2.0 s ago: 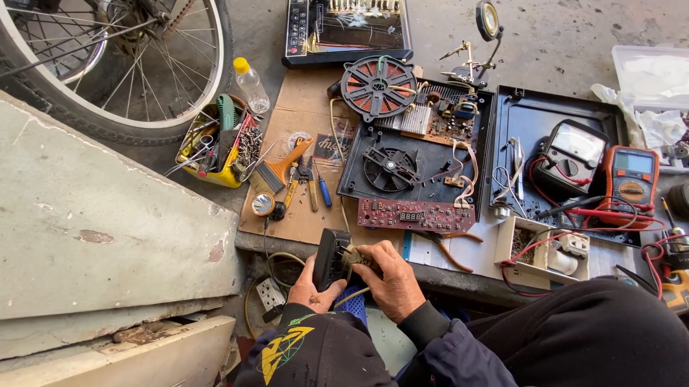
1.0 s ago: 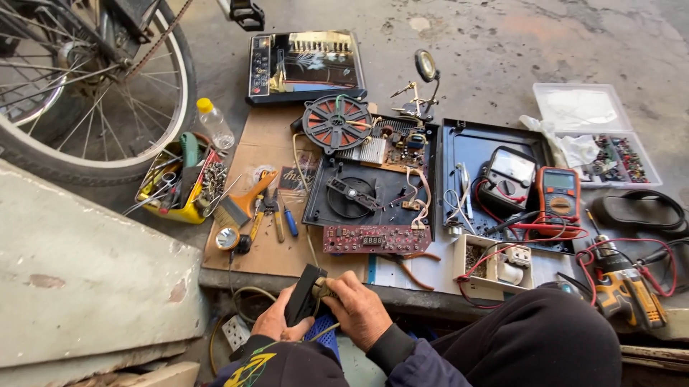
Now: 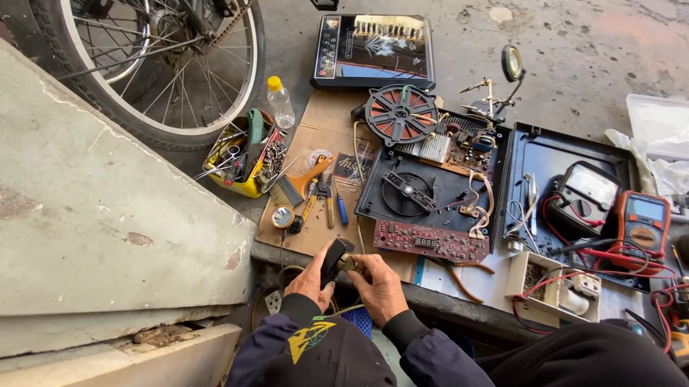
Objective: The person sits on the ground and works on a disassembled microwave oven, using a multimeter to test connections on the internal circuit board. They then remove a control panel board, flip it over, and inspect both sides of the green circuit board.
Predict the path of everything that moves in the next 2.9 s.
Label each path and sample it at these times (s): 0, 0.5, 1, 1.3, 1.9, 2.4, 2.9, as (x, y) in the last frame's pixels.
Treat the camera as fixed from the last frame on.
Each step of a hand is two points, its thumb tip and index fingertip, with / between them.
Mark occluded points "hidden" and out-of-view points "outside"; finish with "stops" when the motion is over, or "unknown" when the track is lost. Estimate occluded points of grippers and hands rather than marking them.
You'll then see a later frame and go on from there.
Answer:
black power strip: (335, 261) (329, 252) (329, 254) (330, 255) (329, 247) stops
beige power plug with cord: (348, 262) (337, 250) stops
left hand: (332, 282)/(329, 241) (336, 247)/(323, 242) (336, 244)/(321, 241) (337, 241)/(319, 241) (334, 230)/(319, 237) stops
right hand: (351, 275)/(353, 261) (340, 257)/(339, 250) (369, 302)/(372, 288) (406, 301)/(412, 287) (476, 157)/(476, 164) (480, 169)/(478, 175) (481, 169)/(481, 173)

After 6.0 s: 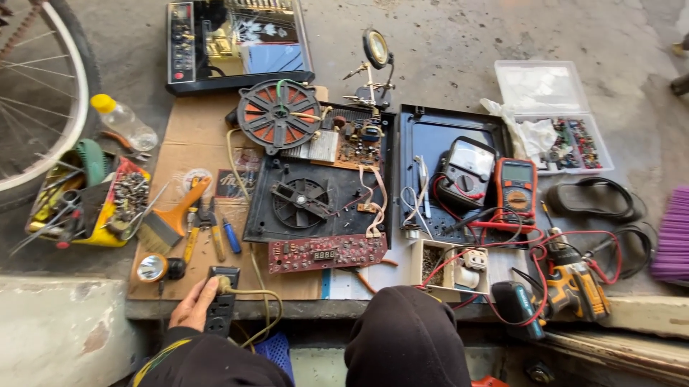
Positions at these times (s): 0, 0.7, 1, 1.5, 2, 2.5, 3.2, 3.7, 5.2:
black multimeter probe: (477, 218) (426, 182) (418, 176) (361, 187) (366, 184) (365, 186) (378, 171) (377, 170) (376, 164)
right hand: (644, 284)/(611, 237) (470, 216)/(466, 217) (425, 186)/(425, 179) (369, 194)/(373, 194) (372, 190)/(372, 187) (374, 188)/(370, 185) (381, 175)/(382, 175) (381, 172)/(382, 175) (382, 165)/(383, 164)

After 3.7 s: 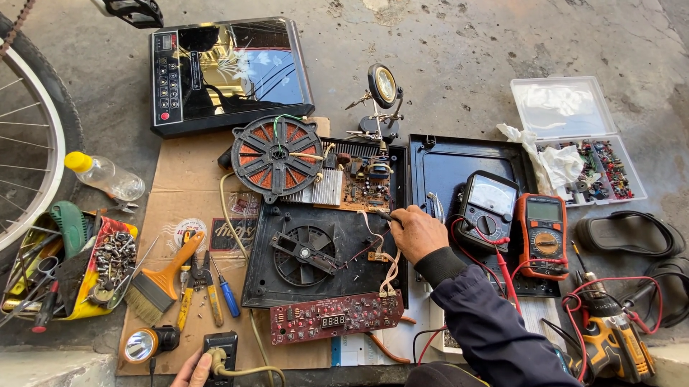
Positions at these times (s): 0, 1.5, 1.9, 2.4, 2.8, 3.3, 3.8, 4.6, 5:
right hand: (393, 220)/(394, 221) (394, 210)/(394, 207) (394, 212)/(394, 206) (393, 209)/(391, 207) (389, 214)/(387, 208) (402, 218)/(397, 216) (404, 219)/(394, 215) (401, 217)/(396, 214) (399, 217)/(399, 220)

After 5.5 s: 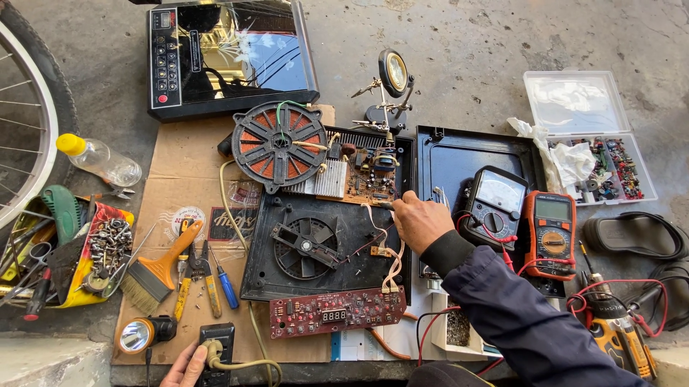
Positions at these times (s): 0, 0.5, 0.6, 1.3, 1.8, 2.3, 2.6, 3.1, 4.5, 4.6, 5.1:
black multimeter probe: (388, 205) (395, 205) (392, 206) (390, 207) (397, 201) (512, 252) (567, 294) (475, 305) (480, 293) (481, 293) (482, 282)
left hand: (203, 346)/(204, 340) (203, 346)/(203, 340) (203, 345)/(203, 340) (203, 347)/(204, 340) (203, 344)/(205, 340) (204, 344)/(199, 339) (202, 349)/(200, 336) (197, 350)/(204, 334) (192, 355)/(200, 342) stops
right hand: (396, 214)/(403, 216) (402, 212)/(406, 209) (402, 213)/(404, 210) (396, 214)/(402, 212) (406, 206)/(405, 198) (525, 282)/(531, 263) (563, 338)/(571, 314) (487, 350)/(483, 329) (492, 331)/(487, 316) (492, 331)/(488, 316) (500, 319)/(495, 308)

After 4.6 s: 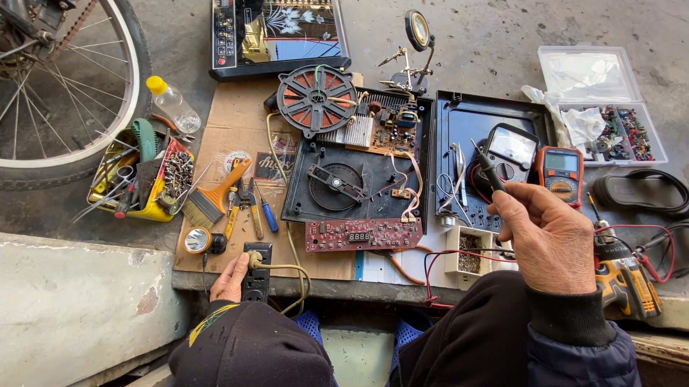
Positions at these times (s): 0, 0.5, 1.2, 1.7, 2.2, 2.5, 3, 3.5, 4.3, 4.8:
black power strip: (256, 274) (255, 270) (258, 256) (256, 256) (243, 259) stops
black multimeter probe: (490, 172) (492, 173) (528, 221) (541, 238) hidden hidden hidden hidden hidden hidden
left hand: (245, 256)/(248, 256) (244, 257)/(248, 255) (249, 246)/(248, 250) (243, 228)/(246, 233) (217, 221)/(214, 218) outside (423, 155)/(398, 186) (369, 247)/(351, 220) (383, 157)/(385, 168) (386, 156)/(381, 174)
right hand: (498, 197)/(496, 191) (506, 198)/(503, 196) (535, 233)/(547, 220) (580, 212)/(586, 189) (531, 76)/(523, 63) (513, 81)/(509, 67) (574, 67)/(572, 46) (478, 170)/(481, 150) (475, 146)/(480, 136) (478, 146)/(483, 134)

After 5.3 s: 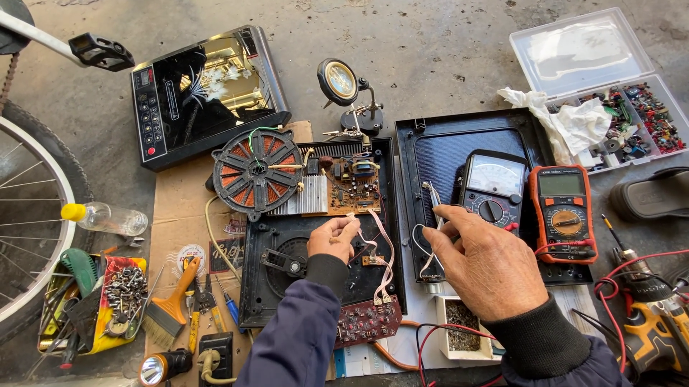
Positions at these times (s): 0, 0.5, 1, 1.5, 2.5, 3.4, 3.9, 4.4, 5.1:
right hand: (429, 236)/(437, 213) (428, 238)/(434, 216) (426, 240)/(432, 217) (424, 240)/(431, 218) (421, 242)/(427, 220) (377, 214)/(380, 209) (379, 218)/(383, 212) (377, 212)/(384, 214) (377, 212)/(383, 216)

